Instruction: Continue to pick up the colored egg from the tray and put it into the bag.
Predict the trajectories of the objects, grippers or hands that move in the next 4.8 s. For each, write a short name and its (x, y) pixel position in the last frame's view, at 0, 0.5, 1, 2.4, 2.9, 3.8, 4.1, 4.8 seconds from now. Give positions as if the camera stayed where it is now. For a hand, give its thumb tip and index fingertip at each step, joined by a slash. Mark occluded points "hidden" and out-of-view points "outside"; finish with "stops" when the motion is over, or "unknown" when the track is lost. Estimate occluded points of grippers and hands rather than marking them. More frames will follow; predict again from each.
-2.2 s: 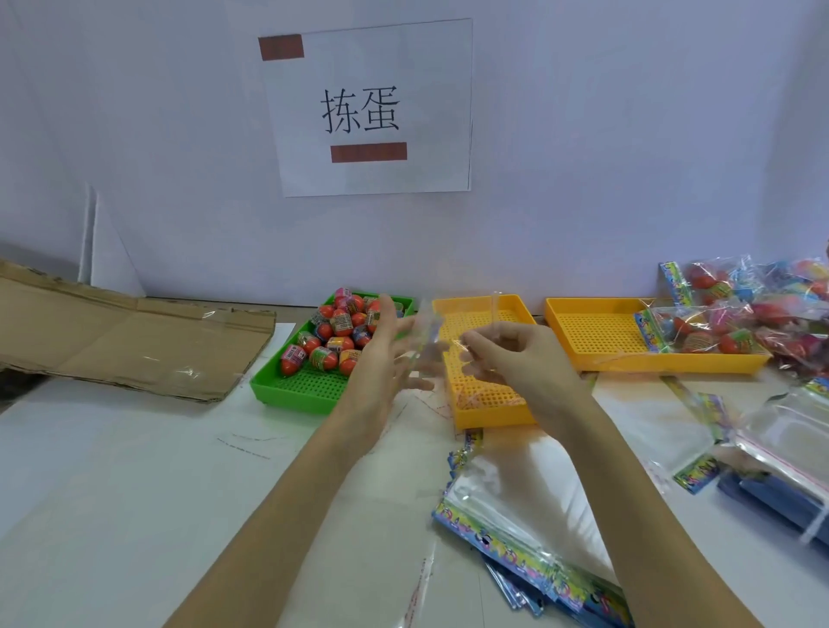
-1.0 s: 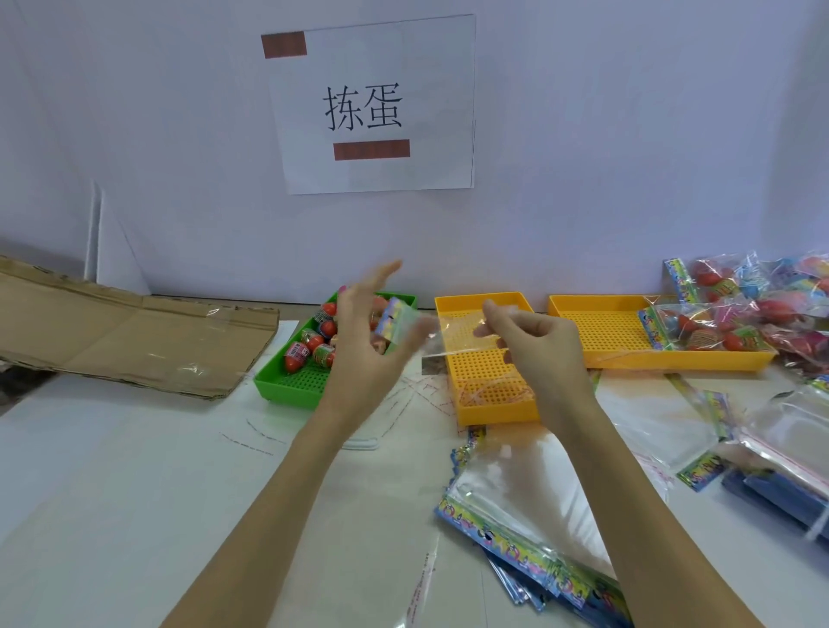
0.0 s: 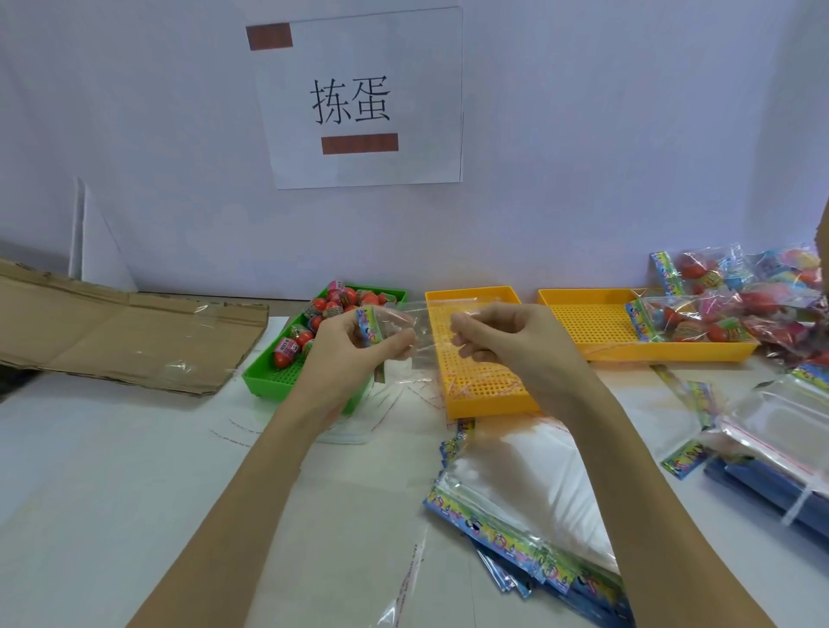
clear plastic bag with colorful header: (417, 326) (410, 327) (421, 330) (429, 365) (440, 373) (442, 355) (420, 367) (432, 377)
red toy egg with tan wrapper: (338, 353) (338, 353) (338, 353) (338, 353) (338, 353) (382, 303) (396, 286) (443, 313)
left hand: (413, 334)/(405, 322) (427, 330)/(411, 319) (403, 319)/(408, 323) (446, 364)/(435, 336) (468, 375)/(444, 358) (423, 374)/(429, 374) (441, 371)/(436, 365) (460, 354)/(427, 328)
right hand: (455, 315)/(451, 328) (443, 327)/(433, 328) (452, 321)/(433, 323) (429, 327)/(408, 350) (440, 307)/(431, 343) (338, 348)/(334, 343) (391, 303)/(386, 273) (434, 320)/(446, 298)

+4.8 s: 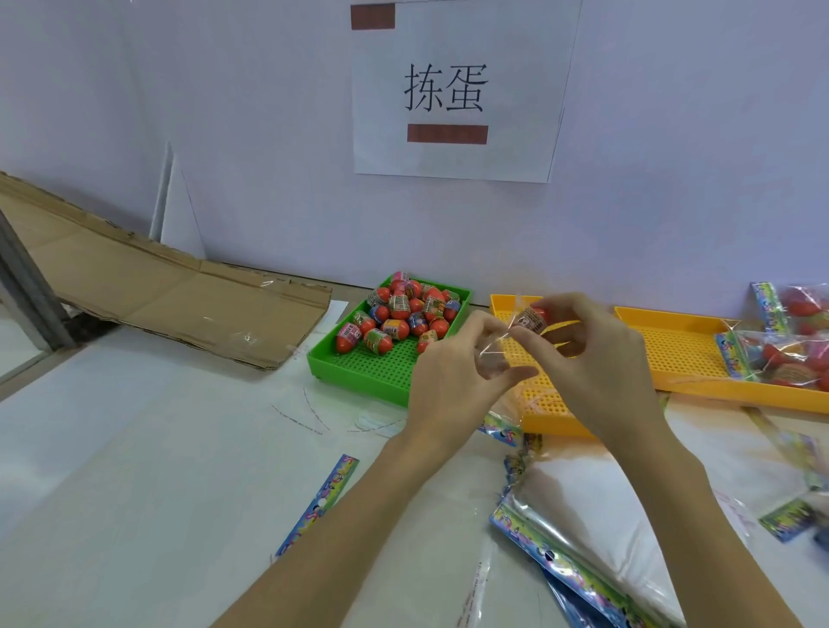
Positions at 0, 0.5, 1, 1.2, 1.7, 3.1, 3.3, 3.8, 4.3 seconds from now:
clear plastic bag with colorful header: (508, 386) (504, 380) (501, 387) (506, 377) (495, 387) (495, 373) (502, 379) (504, 377) (494, 378)
red toy egg with tan wrapper: (530, 320) (523, 326) (498, 349) (499, 347) (480, 361) (494, 391) hidden hidden hidden
red toy egg with green wrapper: (378, 341) (378, 341) (378, 341) (378, 341) (378, 341) (503, 283) (525, 302) (513, 324) (486, 338)
left hand: (542, 366)/(506, 334) (540, 362)/(508, 321) (504, 369)/(504, 335) (524, 364)/(517, 325) (518, 365)/(510, 341) (505, 361)/(497, 346) (501, 347)/(492, 332) (525, 348)/(510, 331) (512, 338)/(495, 313)
right hand: (518, 326)/(533, 305) (526, 324)/(531, 303) (486, 368)/(498, 336) (500, 344)/(514, 329) (500, 343)/(490, 346) (487, 295)/(489, 276) (518, 313)/(516, 288) (518, 321)/(517, 305) (505, 333)/(507, 326)

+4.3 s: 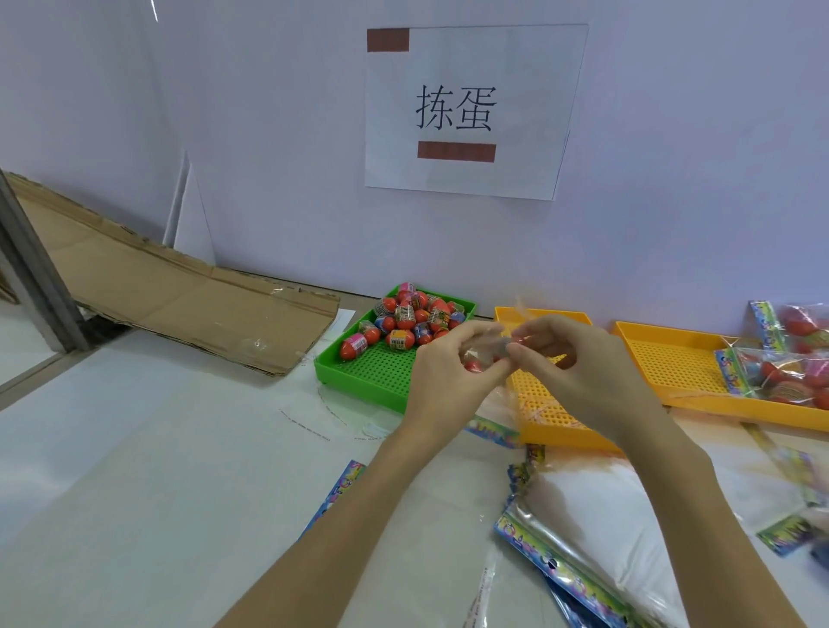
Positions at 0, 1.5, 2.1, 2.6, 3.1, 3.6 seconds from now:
clear plastic bag with colorful header: (499, 388) (510, 383) (508, 376) (508, 380) (508, 383) (498, 363)
red toy egg with green wrapper: (492, 350) (515, 384) hidden hidden hidden hidden
red toy egg with pink wrapper: (354, 346) (354, 346) (354, 346) (397, 308) (441, 270) (538, 312)
left hand: (517, 350)/(500, 325) (520, 352)/(518, 350) (527, 383)/(516, 355) unknown
right hand: (510, 345)/(512, 338) (525, 353)/(519, 339) (527, 315)/(513, 304) unknown

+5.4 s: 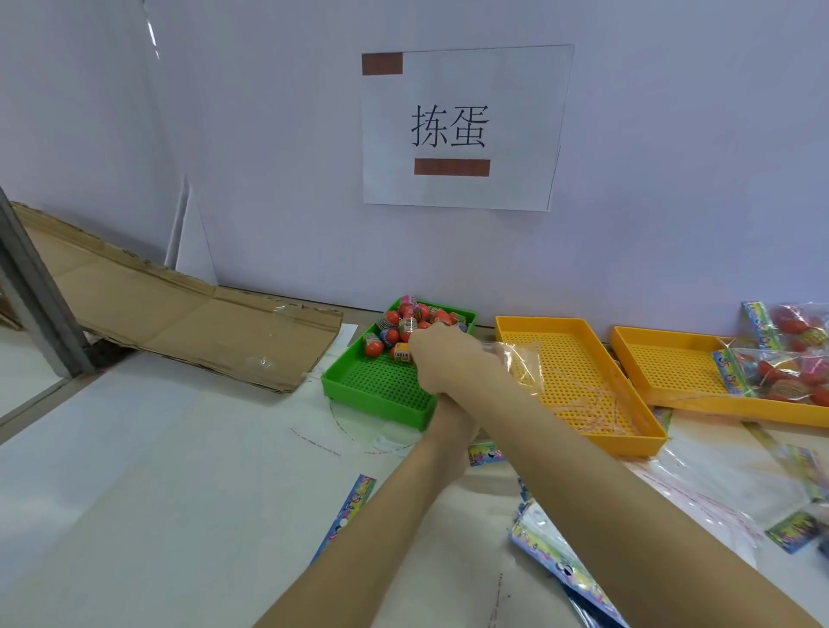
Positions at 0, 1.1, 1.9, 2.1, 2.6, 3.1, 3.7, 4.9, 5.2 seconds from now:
clear plastic bag with colorful header: (513, 382) (502, 395) (508, 393) (506, 391) (503, 388) (505, 397) (501, 397) (485, 418) (482, 387)
red toy egg with tan wrapper: hidden hidden hidden hidden hidden hidden hidden (471, 434) (472, 404)
red toy egg with green wrapper: hidden (515, 412) (517, 414) (512, 412) (511, 409) (509, 418) (507, 422) (494, 446) (499, 435)
red toy egg with pink wrapper: hidden (496, 366) (498, 368) (496, 367) (493, 364) (507, 377) (506, 392) (501, 403) (493, 379)
red toy egg with orange wrapper: hidden (543, 328) (537, 342) (541, 352) (542, 347) (541, 354) (534, 344) hidden hidden
left hand: (469, 372)/(471, 364) (524, 363)/(517, 341) (530, 362)/(522, 323) (528, 366)/(520, 324) (519, 355)/(515, 318) (504, 347)/(521, 331) (507, 356)/(509, 357) (501, 364)/(502, 340) (479, 354)/(475, 323)
right hand: (437, 365)/(428, 362) (538, 345)/(535, 309) (541, 356)/(531, 327) (541, 349)/(539, 334) (542, 343)/(537, 325) (544, 342)/(538, 335) (541, 340)/(534, 327) (466, 413)/(484, 339) (478, 386)/(521, 311)

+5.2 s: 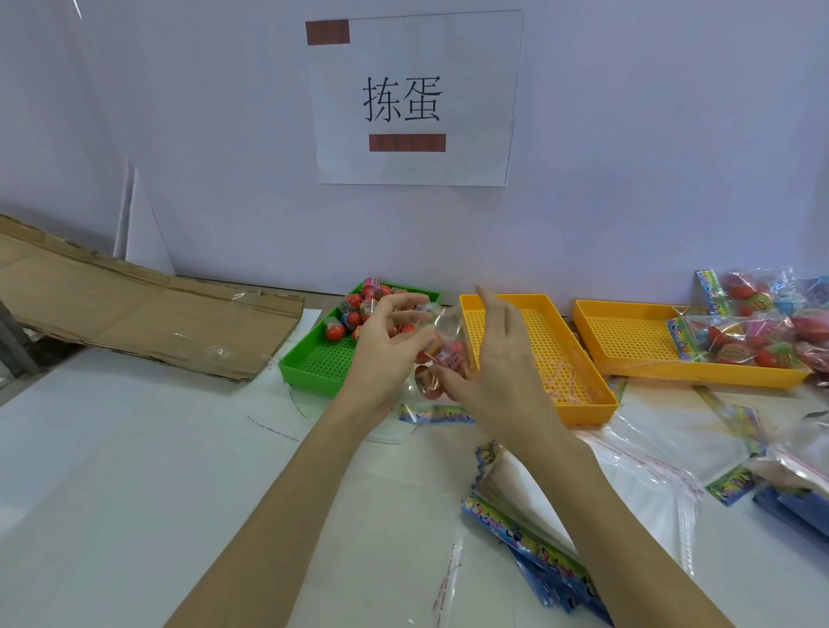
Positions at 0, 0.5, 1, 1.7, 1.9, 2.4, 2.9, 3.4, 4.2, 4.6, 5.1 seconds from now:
clear plastic bag with colorful header: (438, 365) (457, 330) (455, 344) (441, 366) (436, 378) (445, 385) (455, 384) (452, 383) (450, 390) stops
red toy egg with tan wrapper: (429, 382) (448, 346) (441, 364) (423, 381) (417, 393) (425, 399) hidden hidden hidden hidden hidden
red toy egg with green wrapper: (454, 411) (461, 391) (468, 370) (455, 386) (446, 407) (452, 413) (451, 411) (446, 410) (444, 415) stops
red toy egg with pink wrapper: (448, 356) (478, 306) (469, 329) (455, 361) (451, 370) (460, 376) (468, 381) stops
red toy egg with orange wrapper: hidden (448, 314) (439, 327) (426, 346) (425, 362) (438, 369) hidden hidden hidden hidden hidden
left hand: (435, 332)/(429, 301) (433, 313)/(444, 302) (441, 306)/(447, 303) (426, 308)/(428, 306) (426, 318)/(430, 322) (445, 321)/(452, 321) (451, 325)/(470, 321) (452, 325)/(469, 324) (450, 330)/(463, 322) (460, 334)/(470, 326) (455, 328)/(468, 322)
right hand: (434, 365)/(475, 287) (468, 320)/(453, 323) (477, 306)/(454, 320) (445, 325)/(448, 319) (476, 313)/(468, 320) (492, 320)/(494, 304) (473, 321)/(476, 315) (476, 320)/(472, 316) (473, 325)/(472, 322) (472, 328)/(474, 330) (469, 329)/(471, 321)

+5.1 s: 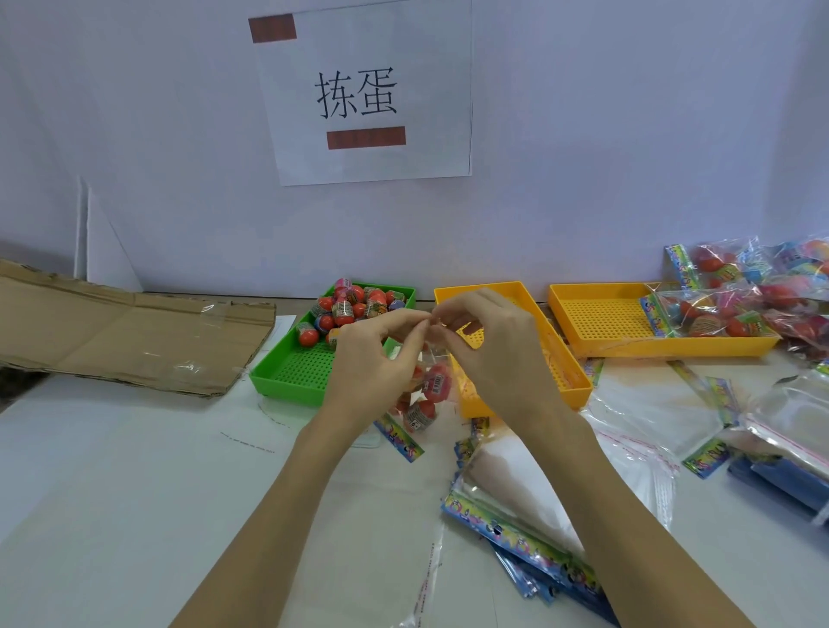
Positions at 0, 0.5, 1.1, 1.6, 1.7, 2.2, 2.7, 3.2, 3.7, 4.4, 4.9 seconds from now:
clear plastic bag with colorful header: (422, 391) (424, 388) (422, 387) (393, 360) (397, 363) (410, 365) (416, 346) (432, 353) (450, 354) (443, 362) (442, 376)
red toy egg with tan wrapper: hidden (404, 404) (402, 405) (385, 389) (385, 391) (392, 385) (401, 373) (417, 379) (440, 381) (430, 383) (429, 396)
red toy egg with green wrapper: (420, 416) (426, 413) (426, 416) (413, 376) (416, 382) (425, 388) (434, 372) (451, 376) (473, 370) (464, 378) (463, 391)
red toy egg with pink wrapper: (438, 383) (439, 381) (440, 379) (402, 345) (408, 349) (427, 352) (432, 337) (443, 338) (455, 336) (450, 342) (452, 355)
red toy egg with orange wrapper: hidden (419, 375) (413, 376) (384, 356) (387, 357) (400, 357) (406, 343) (414, 345) (429, 348) (424, 350) (424, 361)
left hand: (423, 325)/(435, 317) (422, 321)/(433, 319) (413, 319)/(424, 321) (356, 311)/(366, 308) (361, 310)/(375, 307) (377, 304)/(393, 303) (369, 292)/(389, 290) (393, 304)/(399, 302) (401, 307)/(407, 306) (398, 323)/(399, 316) (399, 335)/(403, 323)
right hand: (437, 325)/(438, 316) (436, 323)/(437, 316) (473, 309)/(474, 310) (563, 326)/(560, 327) (569, 331)/(567, 334) (566, 296)/(540, 280) (437, 314)/(433, 321) (450, 307)/(450, 314) (466, 301)/(460, 308) (473, 316)/(468, 316) (481, 328)/(471, 313)

